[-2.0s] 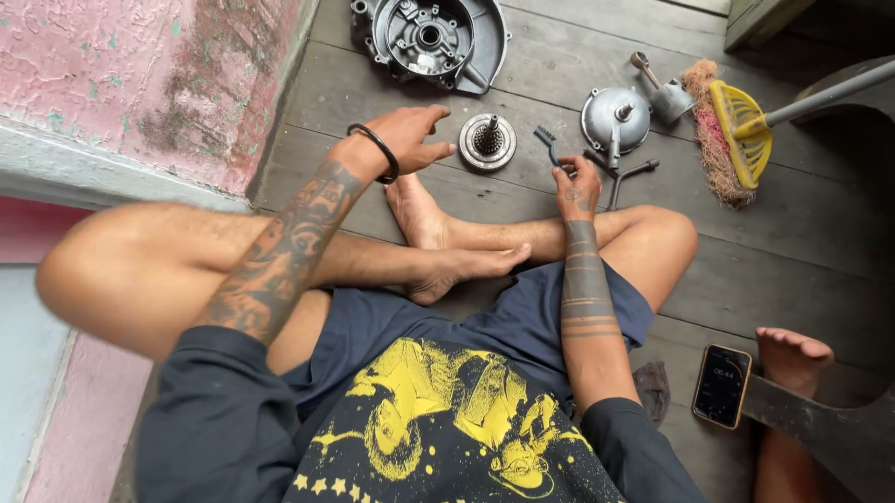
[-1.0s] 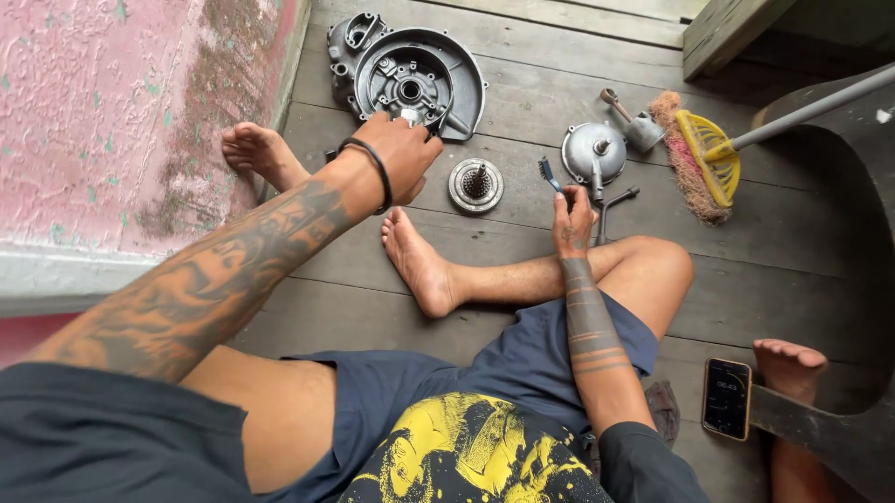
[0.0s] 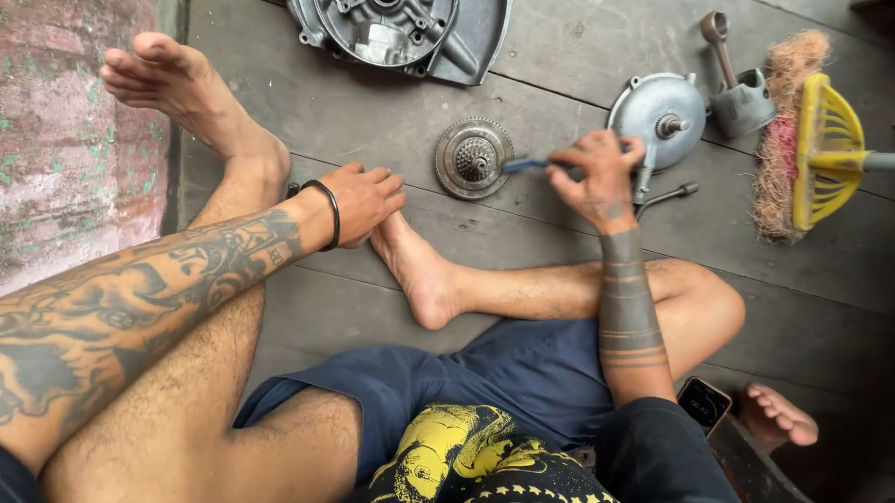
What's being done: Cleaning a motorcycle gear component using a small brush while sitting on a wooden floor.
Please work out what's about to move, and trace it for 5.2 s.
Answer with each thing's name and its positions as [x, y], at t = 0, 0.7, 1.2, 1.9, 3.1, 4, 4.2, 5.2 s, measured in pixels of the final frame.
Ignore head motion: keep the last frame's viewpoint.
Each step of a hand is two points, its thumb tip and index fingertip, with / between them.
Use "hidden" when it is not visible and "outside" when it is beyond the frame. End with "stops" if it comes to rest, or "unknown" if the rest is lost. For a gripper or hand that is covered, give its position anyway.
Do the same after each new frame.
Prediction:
small blue brush: [540, 163] [500, 175] [526, 140] [490, 150] [498, 152] [489, 167] [492, 167] [480, 163]
left hand: [365, 225]/[396, 196] [363, 234]/[409, 194] [373, 222]/[406, 184] [382, 236]/[400, 215] [380, 230]/[394, 201] [388, 224]/[416, 173] [387, 223]/[417, 173] [372, 239]/[409, 193]
right hand: [542, 173]/[545, 167] [504, 178]/[511, 172] [531, 149]/[535, 143] [512, 152]/[501, 145] [519, 168]/[499, 153] [506, 174]/[490, 163] [505, 177]/[489, 166] [496, 169]/[481, 155]

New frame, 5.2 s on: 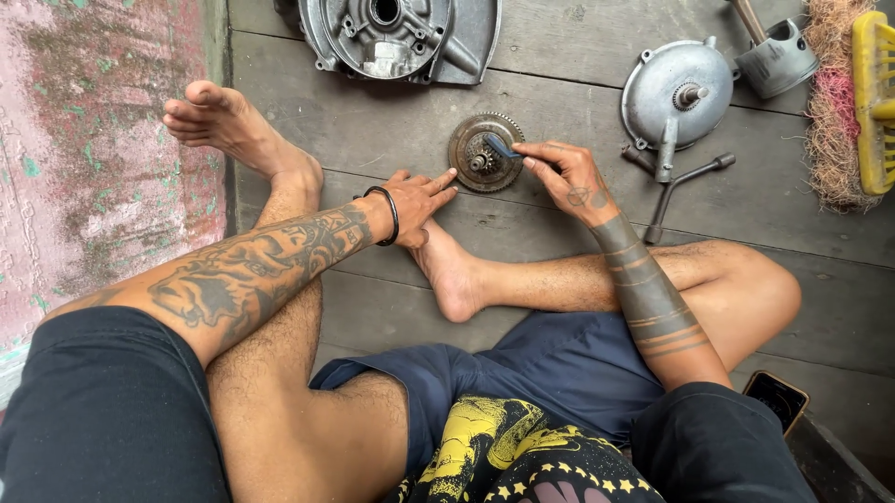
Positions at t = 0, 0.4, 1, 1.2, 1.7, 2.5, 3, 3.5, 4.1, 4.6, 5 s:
small blue brush: [513, 154] [515, 152] [530, 165] [516, 158] [524, 153] [525, 145] [532, 145] [516, 154] [524, 167] [503, 187] [520, 179]
right hand: [529, 159]/[514, 146] [532, 159]/[518, 145] [550, 167]/[537, 156] [534, 165]/[519, 152] [542, 158]/[528, 146] [539, 155]/[526, 143] [546, 153]/[534, 140] [531, 168]/[516, 144] [530, 178]/[516, 156] [522, 194]/[507, 183] [537, 178]/[530, 172]

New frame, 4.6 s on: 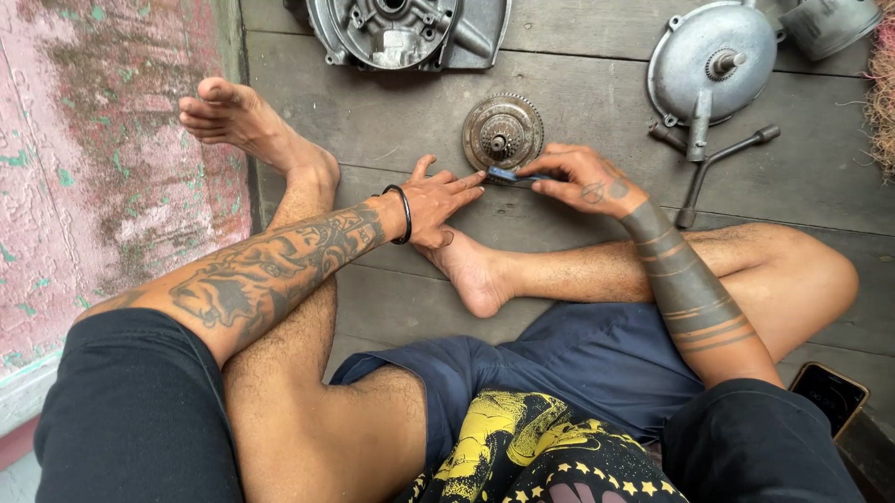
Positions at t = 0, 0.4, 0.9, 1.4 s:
small blue brush: [520, 177] [539, 168] [546, 159] [581, 116]
left hand: [443, 235]/[476, 189] [441, 232]/[478, 188] [444, 208]/[460, 156] [443, 226]/[463, 173]
right hand: [540, 184]/[525, 173] [557, 166]/[550, 158] [547, 157]/[549, 150] [575, 120]/[576, 119]

